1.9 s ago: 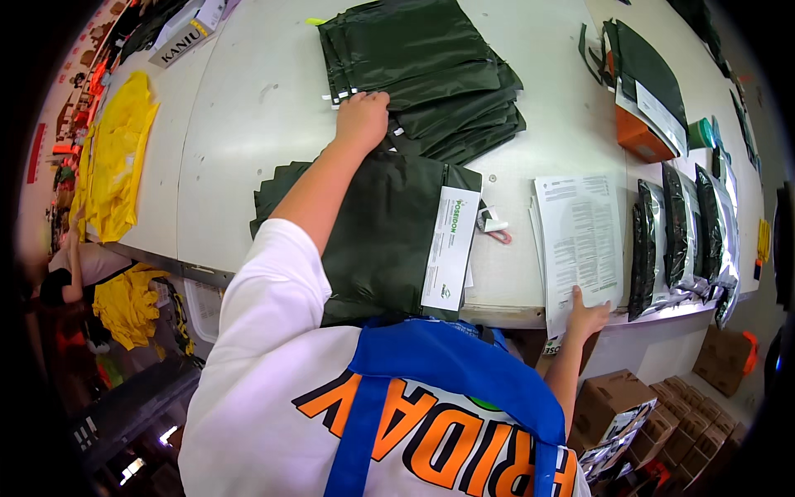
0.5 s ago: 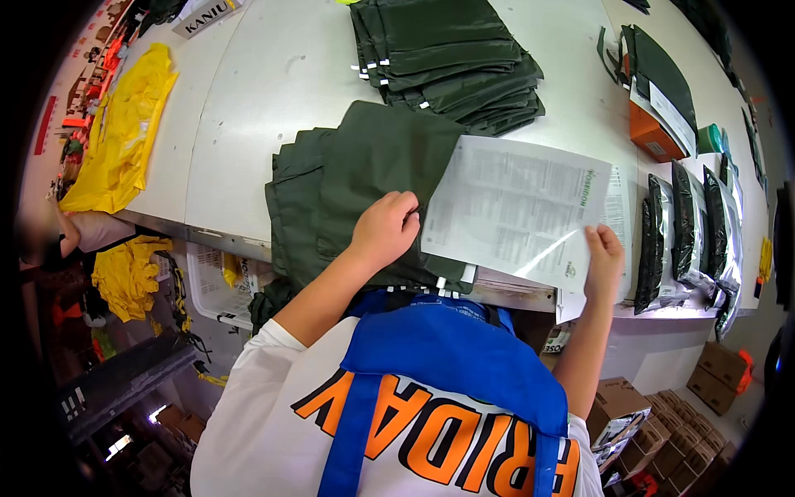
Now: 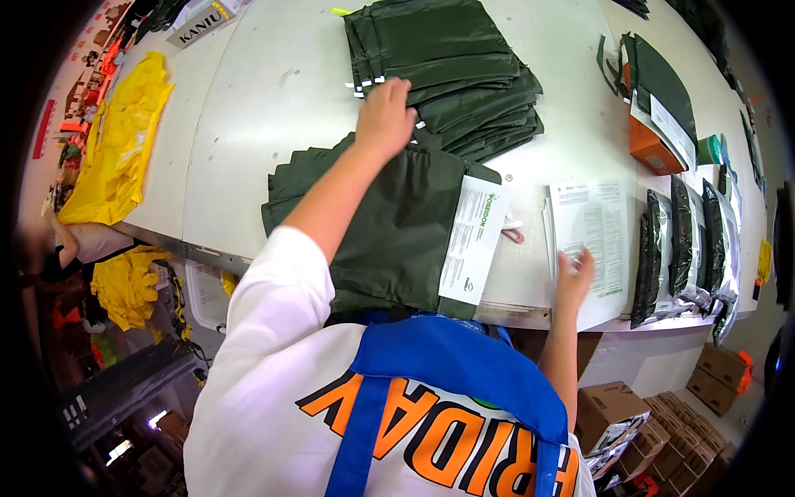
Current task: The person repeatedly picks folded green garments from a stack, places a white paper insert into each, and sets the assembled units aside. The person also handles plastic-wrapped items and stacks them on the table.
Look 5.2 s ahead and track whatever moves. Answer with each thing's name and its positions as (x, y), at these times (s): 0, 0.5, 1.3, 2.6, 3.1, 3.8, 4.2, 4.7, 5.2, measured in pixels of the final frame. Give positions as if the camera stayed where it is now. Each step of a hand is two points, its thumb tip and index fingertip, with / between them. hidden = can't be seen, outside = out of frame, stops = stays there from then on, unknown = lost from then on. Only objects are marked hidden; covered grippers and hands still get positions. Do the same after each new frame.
dark green fabric pouch: (425, 45) (437, 61) (392, 207) (387, 223) (387, 223) hidden hidden hidden hidden
dark green fabric pouch: hidden hidden (433, 43) (426, 48) (426, 134) (412, 183) (405, 190) (405, 229) (405, 229)
dark green fabric pouch: hidden hidden hidden hidden (437, 45) (437, 45) (437, 45) (437, 45) (475, 148)
white printed insert sheet: (591, 242) (591, 254) (574, 251) (460, 230) (460, 230) hidden hidden hidden hidden
white printed insert sheet: hidden hidden hidden (594, 243) (594, 253) (549, 266) (516, 259) (487, 255) (487, 255)
left hand: (413, 109)/(407, 83) (403, 116)/(400, 113) (403, 219)/(396, 217) (404, 109)/(403, 87) (408, 205)/(412, 198) (423, 217)/(415, 215) (436, 230)/(427, 228) (417, 115)/(419, 98) (414, 249)/(421, 240)
right hand: (561, 255)/(585, 249) (595, 300)/(610, 313) (627, 304)/(623, 301) (592, 281)/(622, 292) (603, 300)/(613, 307) (612, 302)/(605, 300) (574, 261)/(573, 257) (589, 276)/(619, 287) (620, 305)/(615, 303)

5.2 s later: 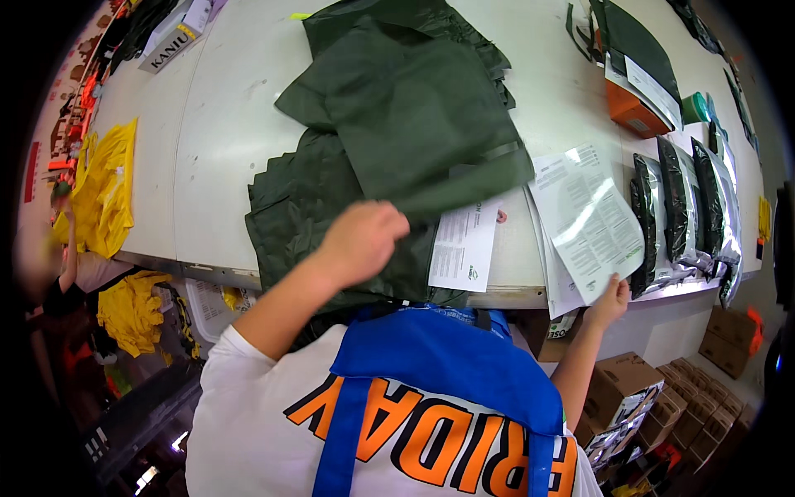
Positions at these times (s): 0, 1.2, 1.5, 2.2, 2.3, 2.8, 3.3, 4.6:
dark green fabric pouch: (429, 130) (384, 216) (383, 227) (343, 233) (343, 233) (343, 233) (343, 233) hidden
dark green fabric pouch: hidden (359, 72) (359, 72) (363, 54) (367, 57) (447, 205) (478, 178) (368, 210)
white printed insert sheet: (591, 226) (518, 253) (485, 241) (438, 215) (438, 215) (438, 215) (438, 215) hidden
white printed insert sheet: hidden hidden (581, 223) (580, 216) (580, 218) (585, 221) (647, 229) (437, 279)
left hand: (392, 241)/(398, 231) (429, 241)/(422, 238) (430, 259)/(425, 258) (345, 108)/(345, 92) (323, 100)/(318, 77) (449, 245)/(463, 185) (443, 205)/(447, 196) (391, 252)/(389, 244)
right hand: (618, 275)/(613, 274) (591, 263)/(585, 263) (512, 247)/(511, 248) (580, 268)/(617, 276) (584, 269)/(618, 274) (607, 271)/(602, 278) (651, 302)/(648, 292) (498, 235)/(505, 223)

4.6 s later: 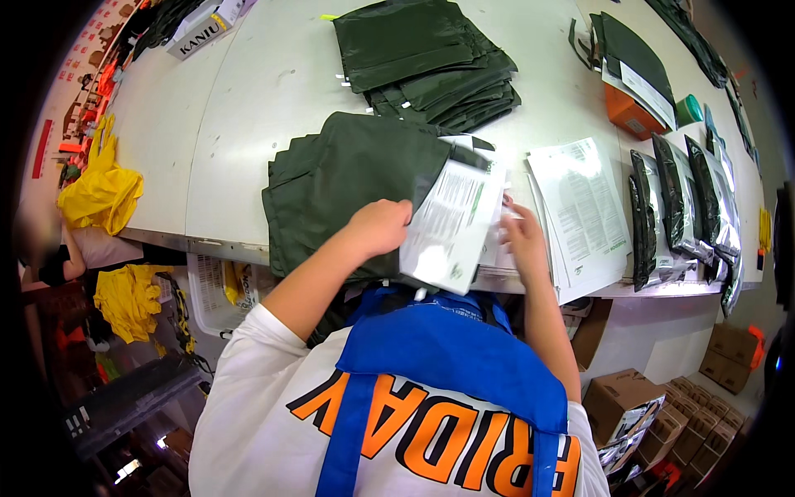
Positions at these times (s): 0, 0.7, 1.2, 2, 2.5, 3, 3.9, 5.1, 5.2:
dark green fabric pouch: (385, 184) (370, 204) hidden hidden hidden hidden hidden hidden hidden
dark green fabric pouch: (400, 42) (399, 53) (388, 185) (370, 173) (377, 196) (377, 196) hidden hidden hidden
dark green fabric pouch: hidden hidden (398, 37) (398, 37) (398, 37) (405, 42) (395, 175) (389, 187) (384, 184)
white printed insert sheet: (579, 209) (580, 209) (588, 215) (502, 203) (458, 218) (458, 218) hidden hidden hidden
white printed insert sheet: hidden hidden hidden hidden (581, 210) (578, 212) (575, 191) (443, 221) (443, 221)
left hand: (403, 228)/(401, 222) (366, 103)/(371, 94) (408, 215)/(399, 192) (392, 191)/(382, 192) (406, 184)/(401, 177) (363, 93)/(364, 85) (423, 226)/(416, 200) (407, 222)/(403, 220) (407, 222)/(403, 220)
right hand: (505, 220)/(512, 211) (586, 267)/(608, 279) (612, 271)/(607, 272) (584, 233)/(574, 230) (514, 223)/(523, 213) (571, 255)/(607, 265) (618, 265)/(613, 253) (566, 186)/(601, 165) (617, 181)/(654, 158)

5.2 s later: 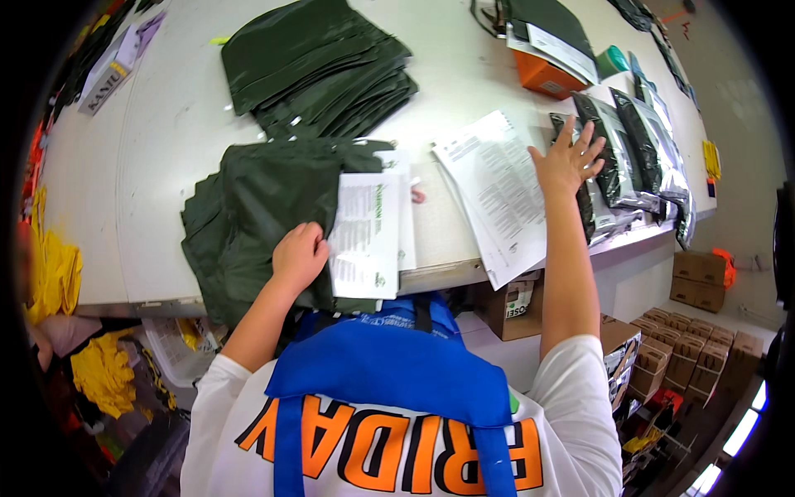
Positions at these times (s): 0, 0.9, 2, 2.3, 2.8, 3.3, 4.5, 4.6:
dark green fabric pouch: (286, 214) (282, 210) (254, 202) (240, 212) (275, 217) (275, 232) stops
white printed insert sheet: (497, 193) (497, 193) (497, 193) (497, 193) (497, 193) (508, 183) (511, 199) (510, 199)
bunch of shiny plastic-wrapped packages: (621, 159) (644, 151) (658, 142) (660, 145) (662, 158) stops
left hand: (321, 243)/(316, 242) (300, 258)/(296, 255) (286, 265)/(278, 262) (279, 273)/(266, 262) (303, 258)/(299, 252) (276, 135)/(277, 121) (251, 111)/(250, 95) (252, 112)/(249, 96)
right hand: (536, 148)/(574, 118) (606, 177)/(627, 146) (635, 159)/(651, 134) (640, 160)/(657, 137) (541, 235)/(570, 221) (537, 232)/(565, 232) (555, 245)/(551, 247) (555, 245)/(551, 248)

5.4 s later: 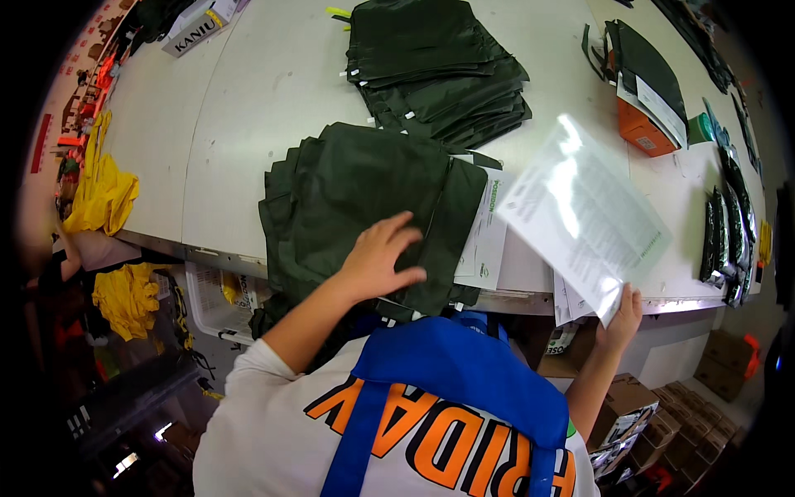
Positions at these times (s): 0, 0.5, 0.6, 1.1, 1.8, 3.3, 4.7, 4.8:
dark green fabric pouch: (391, 211) (361, 206) (359, 206) (367, 207) (350, 207) (382, 222) hidden hidden
dark green fabric pouch: (410, 37) (410, 37) (410, 37) (410, 37) (410, 37) (410, 37) (376, 197) (379, 203)
white printed insert sheet: (584, 217) (510, 240) (512, 238) (509, 231) (492, 226) (465, 227) hidden hidden
white printed insert sheet: hidden hidden hidden hidden (601, 237) (587, 233) (504, 230) (481, 241)
left hand: (415, 269)/(411, 237) (392, 214)/(385, 216) (395, 214)/(387, 217) (417, 226)/(403, 219) (399, 210)/(389, 211) (392, 112)/(392, 99) (418, 223)/(413, 223) (431, 237)/(425, 235)
right hand: (627, 285)/(623, 278) (588, 262)/(584, 265) (594, 258)/(589, 261) (582, 255)/(577, 254) (554, 254)/(549, 246) (610, 286)/(605, 291) (553, 253)/(548, 251) (505, 254)/(504, 251)

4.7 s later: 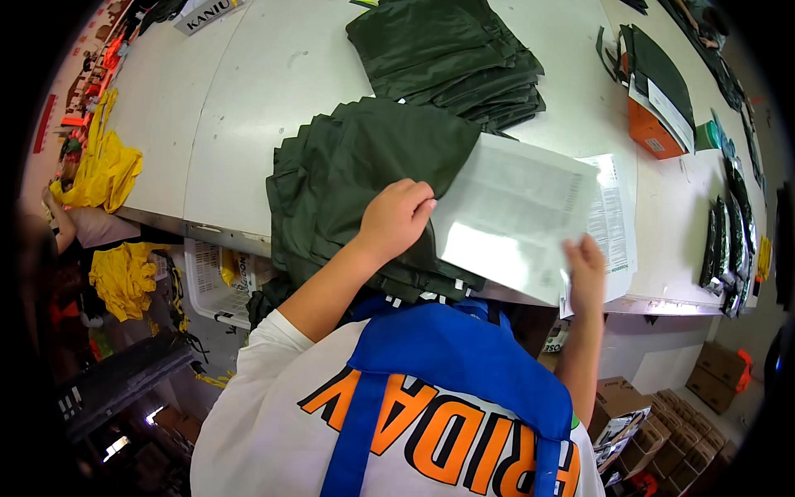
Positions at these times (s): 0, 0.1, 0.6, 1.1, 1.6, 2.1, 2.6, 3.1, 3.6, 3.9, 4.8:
dark green fabric pouch: (391, 174) (394, 180) (412, 216) (412, 216) hidden hidden hidden hidden hidden hidden hidden
dark green fabric pouch: (422, 43) (422, 43) (421, 44) (435, 97) (395, 188) (387, 179) (412, 210) hidden hidden hidden hidden
dark green fabric pouch: hidden hidden hidden hidden (428, 43) (428, 43) (429, 42) (420, 140) (415, 164) (398, 182) (405, 209)
white printed insert sheet: (515, 217) (492, 227) (480, 236) (480, 236) (480, 236) hidden hidden hidden hidden hidden hidden
white printed insert sheet: (611, 224) (611, 224) (591, 224) (603, 236) (625, 223) (491, 229) (476, 231) (476, 231) hidden hidden hidden
white printed insert sheet: hidden hidden hidden hidden hidden (599, 229) (600, 224) (618, 231) (529, 248) (509, 212) (483, 230)
left hand: (431, 204)/(426, 203) (443, 219)/(437, 217) (394, 101)/(390, 74) (405, 159)/(404, 149) (412, 210)/(406, 201) (427, 212)/(421, 212) (416, 95)/(411, 87) (414, 231)/(415, 207) (417, 193)/(412, 190) (434, 212)/(431, 211) (408, 83)/(404, 57)
right hand: (562, 243)/(558, 241) (515, 241)/(513, 239) (592, 272)/(622, 284) (617, 288)/(611, 296) (648, 288)/(644, 279) (523, 243)/(521, 238) (602, 270)/(628, 282) (639, 287)/(634, 281) (605, 269)/(598, 266) (551, 237)/(547, 240) (597, 267)/(626, 279)

